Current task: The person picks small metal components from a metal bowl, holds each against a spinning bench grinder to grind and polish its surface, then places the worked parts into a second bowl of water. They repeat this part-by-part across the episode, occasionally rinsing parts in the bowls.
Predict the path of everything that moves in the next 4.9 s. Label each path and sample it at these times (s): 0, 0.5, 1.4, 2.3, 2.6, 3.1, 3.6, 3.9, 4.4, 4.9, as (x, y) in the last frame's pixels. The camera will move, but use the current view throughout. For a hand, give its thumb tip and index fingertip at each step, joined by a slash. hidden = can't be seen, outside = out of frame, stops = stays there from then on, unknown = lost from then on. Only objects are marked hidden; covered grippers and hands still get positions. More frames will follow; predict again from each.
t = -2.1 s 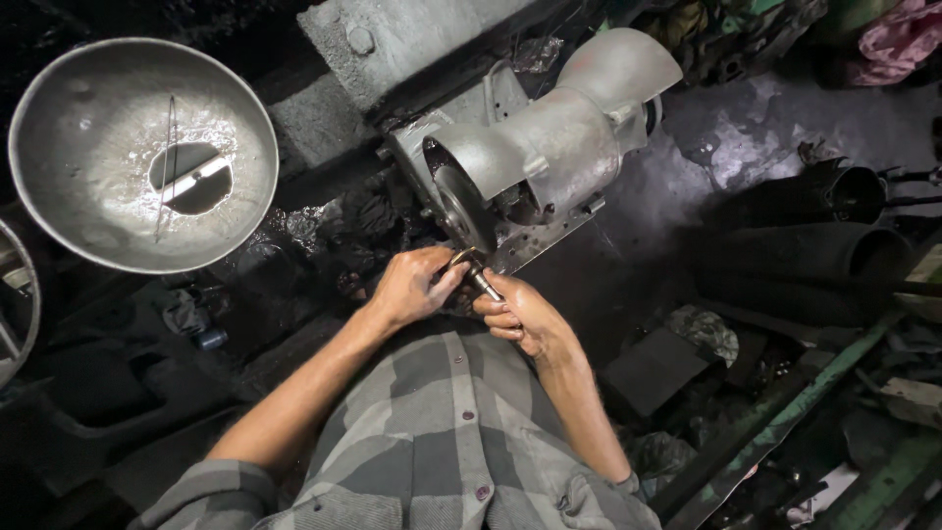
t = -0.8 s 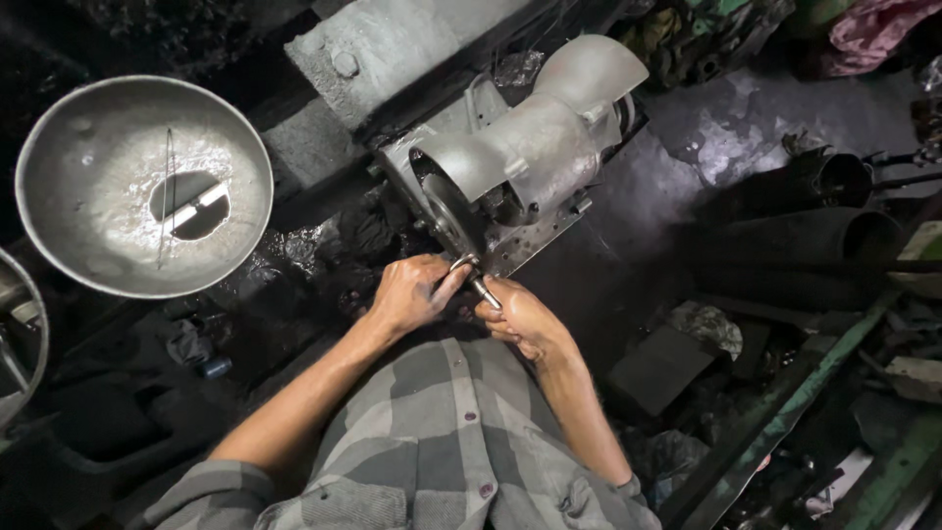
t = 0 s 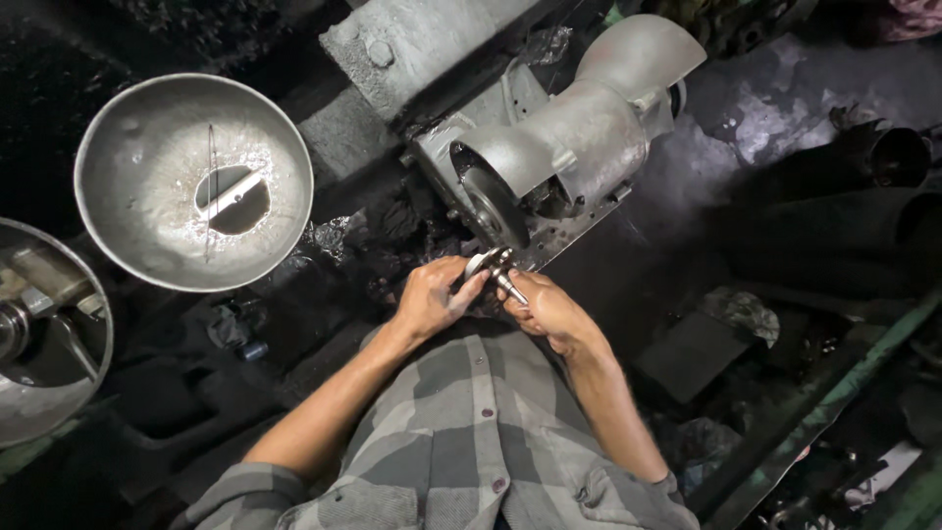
steel crankshaft half (disc with shaft): (495, 271) (505, 262) (496, 270) (501, 279) (501, 263) (511, 265) (498, 265) (507, 262) (486, 290) (508, 288)
left hand: (483, 277)/(475, 271) (504, 261)/(477, 267) (485, 281)/(479, 277) (489, 306)/(491, 281) (490, 271)/(478, 279) (512, 257)/(488, 266) (488, 274)/(478, 277) (505, 255)/(485, 261) (474, 274)/(466, 292) (492, 301)/(502, 283)
right hand: (514, 270)/(504, 295) (526, 264)/(516, 292) (519, 273)/(510, 300) (524, 282)/(515, 308) (521, 269)/(513, 296) (523, 266)/(519, 294) (522, 266)/(513, 295) (529, 263)/(519, 292) (520, 287)/(518, 289) (529, 291)/(526, 293)

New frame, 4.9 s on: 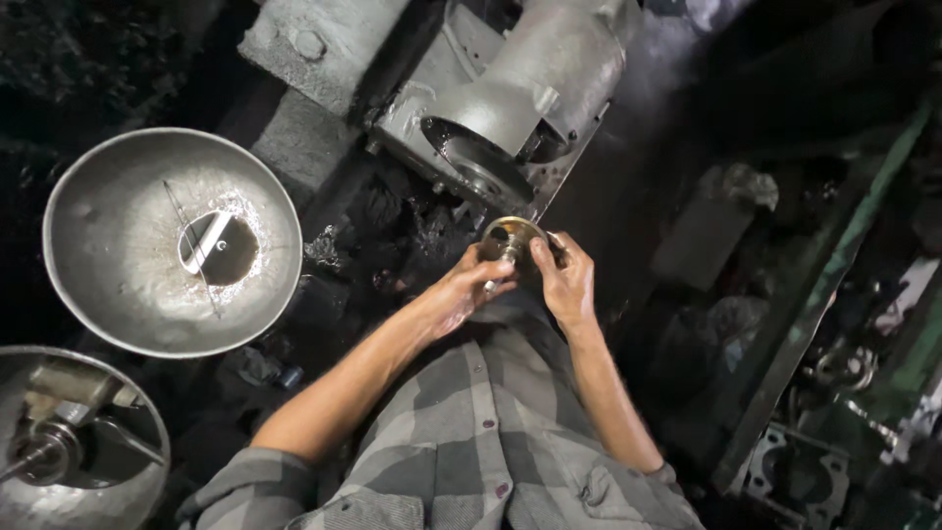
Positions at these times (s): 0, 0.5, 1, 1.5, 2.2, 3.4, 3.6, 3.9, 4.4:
steel crankshaft half (disc with shaft): (514, 247) (537, 205) (509, 206) (492, 214) (493, 207) (512, 204) (497, 200) (488, 213) (487, 203)
left hand: (504, 266)/(506, 244) (529, 219)/(524, 192) (493, 209)/(500, 194) (475, 216)/(485, 214) (471, 199)/(493, 203) (467, 188)/(506, 192) (461, 186)/(505, 191) (466, 207)/(496, 203) (466, 190)/(490, 189)
right hand: (536, 243)/(532, 245) (558, 196)/(548, 186) (526, 186)/(516, 174) (513, 201)/(500, 192) (510, 210)/(503, 188) (524, 213)/(513, 181) (515, 204)/(502, 174) (508, 215)/(497, 196) (507, 198)/(495, 174)

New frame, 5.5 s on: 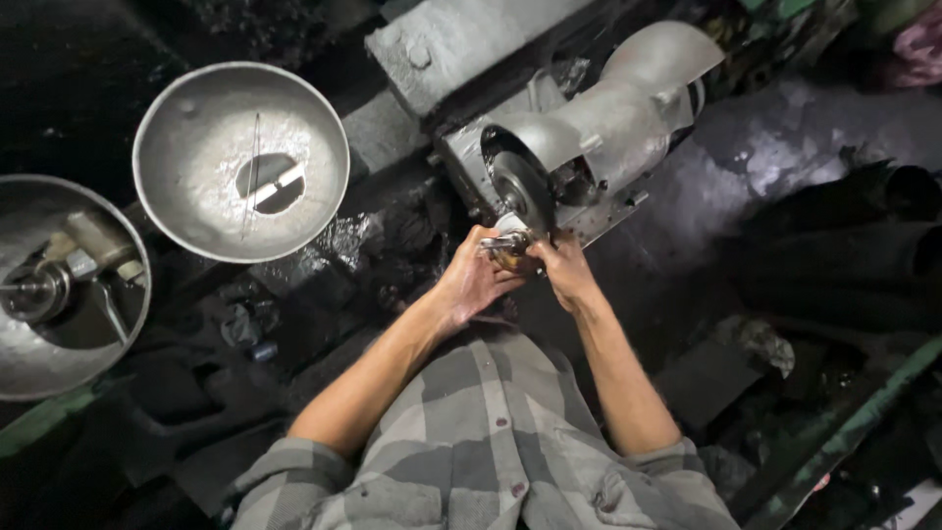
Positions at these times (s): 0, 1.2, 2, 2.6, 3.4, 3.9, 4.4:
steel crankshaft half (disc with shaft): (514, 243) (533, 252) (546, 247) (535, 267) (514, 242) (529, 242) (540, 252)
left hand: (493, 230)/(524, 245) (517, 232)/(543, 247) (525, 236)/(547, 254) (521, 262)/(531, 266) (494, 225)/(524, 241) (497, 213)/(534, 234) (522, 243)/(538, 254)
right hand: (531, 242)/(523, 239) (548, 264)/(542, 242) (558, 266)/(554, 234) (554, 270)/(549, 240) (531, 251)/(530, 231) (541, 255)/(540, 223) (552, 270)/(557, 234)

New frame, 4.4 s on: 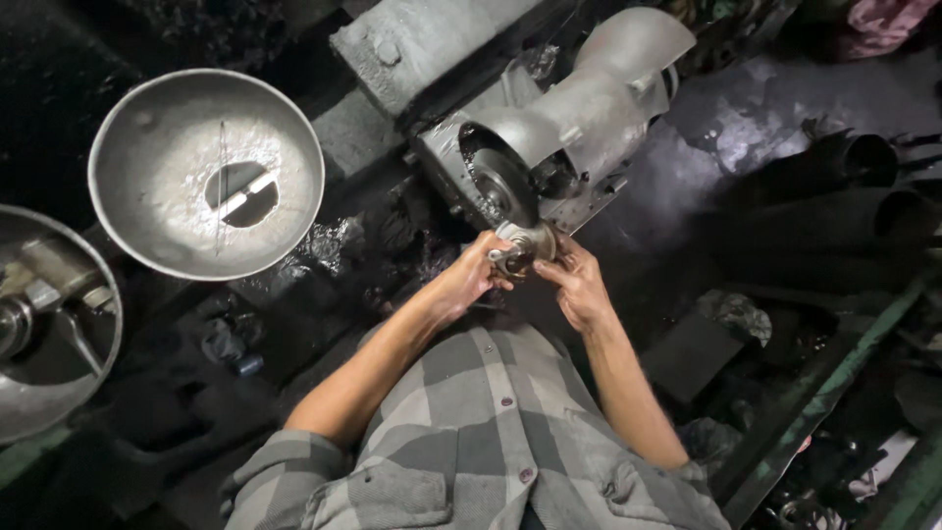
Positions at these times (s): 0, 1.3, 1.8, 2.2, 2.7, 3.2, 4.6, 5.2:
steel crankshaft half (disc with shaft): (523, 247) (525, 238) (509, 236) (547, 238) (500, 237) (533, 249) (505, 239) (514, 237)
left hand: (504, 239)/(521, 250) (491, 222)/(525, 235) (479, 219)/(516, 228) (530, 239)/(539, 233) (478, 220)/(502, 230) (526, 258)/(523, 234) (487, 231)/(514, 235) (477, 213)/(512, 228)
right hand: (536, 264)/(538, 228) (531, 251)/(528, 218) (518, 243)/(515, 212) (558, 256)/(555, 217) (513, 242)/(508, 223) (545, 263)/(542, 229) (518, 241)/(513, 218) (525, 255)/(522, 214)

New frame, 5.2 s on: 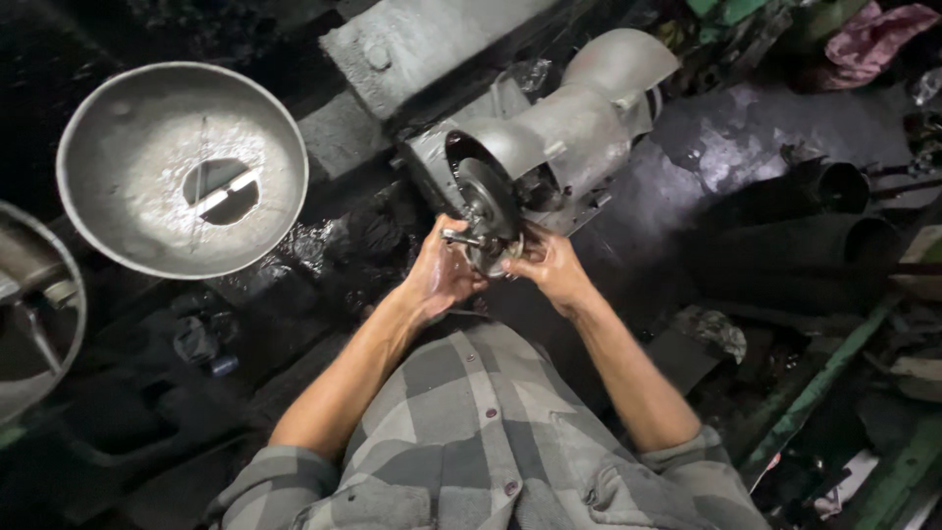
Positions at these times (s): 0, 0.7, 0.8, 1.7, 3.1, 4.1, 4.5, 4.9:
steel crankshaft half (disc with shaft): (495, 247) (514, 256) (503, 249) (520, 254) (490, 262) (483, 256) (502, 255) (496, 253)
left hand: (459, 222)/(493, 239) (486, 237)/(516, 263) (476, 229)/(508, 255) (501, 252)/(524, 253) (480, 268)/(487, 256) (464, 247)/(490, 260) (432, 226)/(500, 249) (459, 243)/(492, 242)
right hand: (504, 266)/(504, 225) (527, 278)/(523, 234) (517, 269)/(515, 226) (535, 256)/(528, 238) (503, 254)/(495, 251) (499, 263)/(498, 248) (502, 269)/(507, 246) (499, 260)/(502, 235)

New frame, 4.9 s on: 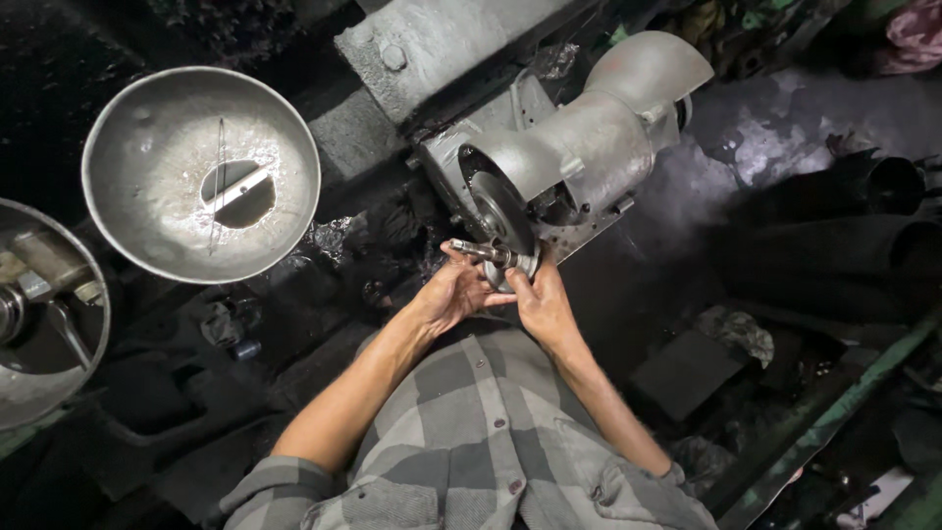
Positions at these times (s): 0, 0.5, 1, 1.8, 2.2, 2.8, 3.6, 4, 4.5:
steel crankshaft half (disc with shaft): (509, 261) (525, 263) (530, 260) (582, 292) (533, 272) (508, 261) (526, 256) (551, 269) (561, 296)
left hand: (471, 250)/(506, 248) (467, 246)/(523, 241) (466, 239)/(534, 242) (533, 276)/(569, 278) (467, 260)/(528, 260) (451, 243)/(501, 240) (472, 237)/(527, 239) (496, 246)/(550, 261) (509, 288)/(553, 275)
right hand: (512, 268)/(517, 242) (527, 272)/(541, 236) (535, 268)/(556, 236) (569, 315)/(602, 287) (519, 285)/(524, 265) (500, 275)/(495, 266) (521, 274)/(528, 253) (545, 288)/(552, 259) (546, 313)/(557, 276)

